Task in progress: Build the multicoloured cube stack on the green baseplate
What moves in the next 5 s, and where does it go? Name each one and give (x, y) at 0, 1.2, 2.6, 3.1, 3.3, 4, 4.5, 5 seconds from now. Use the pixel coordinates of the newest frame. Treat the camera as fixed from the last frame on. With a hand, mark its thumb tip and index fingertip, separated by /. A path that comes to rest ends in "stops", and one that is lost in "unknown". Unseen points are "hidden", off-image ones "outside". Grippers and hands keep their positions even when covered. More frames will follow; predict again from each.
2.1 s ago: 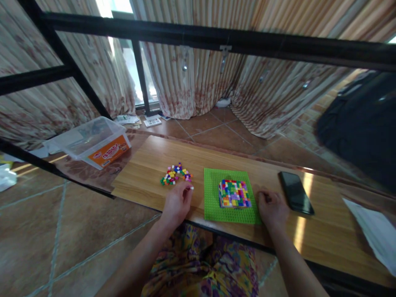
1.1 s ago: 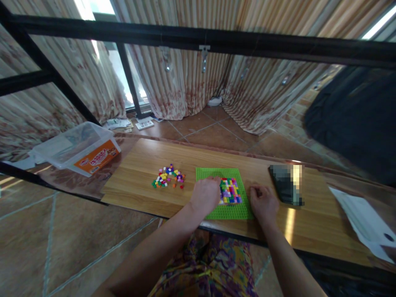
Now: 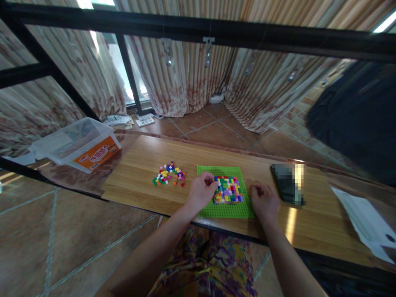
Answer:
small red cube: (183, 184) (183, 184) (210, 186) hidden hidden hidden hidden hidden
left hand: (216, 183)/(215, 181) (216, 182)/(215, 180) (210, 188)/(213, 186) (216, 185)/(219, 187) (217, 186)/(219, 186) (218, 184)/(215, 185) (198, 183)/(198, 185) (176, 184)/(177, 185)

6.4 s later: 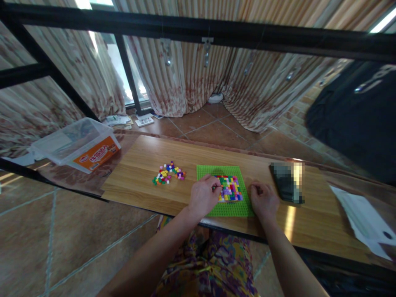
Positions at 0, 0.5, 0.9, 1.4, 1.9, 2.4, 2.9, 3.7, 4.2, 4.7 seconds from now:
small pink cube: hidden hidden hidden hidden hidden (209, 188) (218, 188) (219, 187) (220, 186) hidden
left hand: (219, 188)/(221, 189) (221, 182)/(214, 181) (221, 183)/(216, 181) (208, 180)/(207, 179) (182, 179)/(184, 180) (209, 189)/(211, 189) (217, 188)/(220, 190) (217, 187)/(218, 188) (218, 187)/(219, 189) (219, 186)/(218, 186)

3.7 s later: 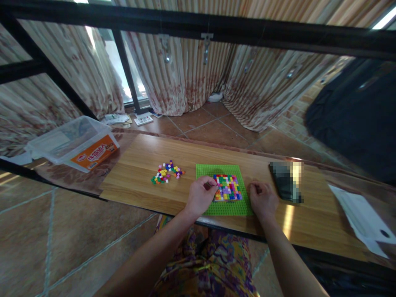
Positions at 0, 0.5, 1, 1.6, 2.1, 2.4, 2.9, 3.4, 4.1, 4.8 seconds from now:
left hand: (216, 186)/(217, 187) (217, 186)/(219, 188) (218, 186)/(217, 185) (188, 180)/(190, 178) (183, 174)/(185, 176) (188, 178)/(191, 177) (204, 186)/(207, 187) (215, 187)/(218, 188) (214, 185)/(218, 190) (180, 187)/(184, 184)

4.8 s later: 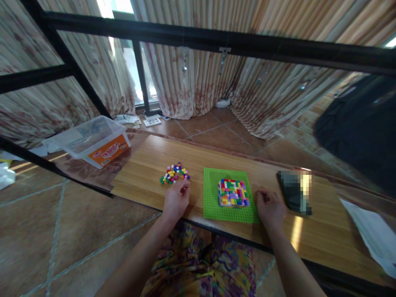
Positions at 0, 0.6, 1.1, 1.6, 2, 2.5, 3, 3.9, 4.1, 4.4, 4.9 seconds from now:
left hand: (187, 189)/(191, 186) (186, 179)/(186, 180) (213, 195)/(216, 195) (228, 194)/(232, 195) (229, 194)/(231, 195) (227, 195)/(229, 193) (228, 198)/(233, 195) (185, 187)/(189, 183) (177, 183)/(176, 180) (179, 180)/(177, 181) (198, 193)/(199, 194)

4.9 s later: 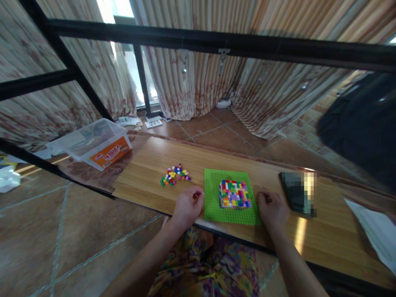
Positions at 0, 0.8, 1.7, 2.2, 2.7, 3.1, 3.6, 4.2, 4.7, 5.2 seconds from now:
left hand: (200, 194)/(201, 195) (227, 195)/(230, 195) (225, 200)/(231, 194) (216, 200)/(222, 191) (185, 179)/(185, 178) (185, 179)/(186, 180) (211, 191)/(213, 192) (226, 195)/(226, 195) stops

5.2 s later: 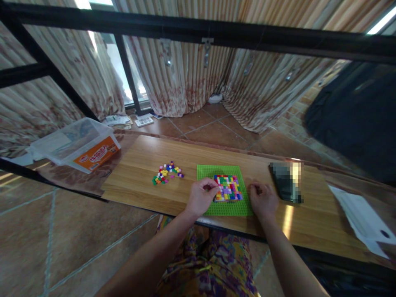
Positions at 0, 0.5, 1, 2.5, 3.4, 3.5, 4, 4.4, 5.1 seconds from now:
left hand: (220, 189)/(219, 190) (222, 202)/(216, 186) (209, 192)/(212, 185) (216, 185)/(219, 185) (215, 187)/(221, 183) (217, 189)/(223, 185) (218, 191)/(223, 187) (219, 192)/(224, 187) (178, 178)/(176, 177)

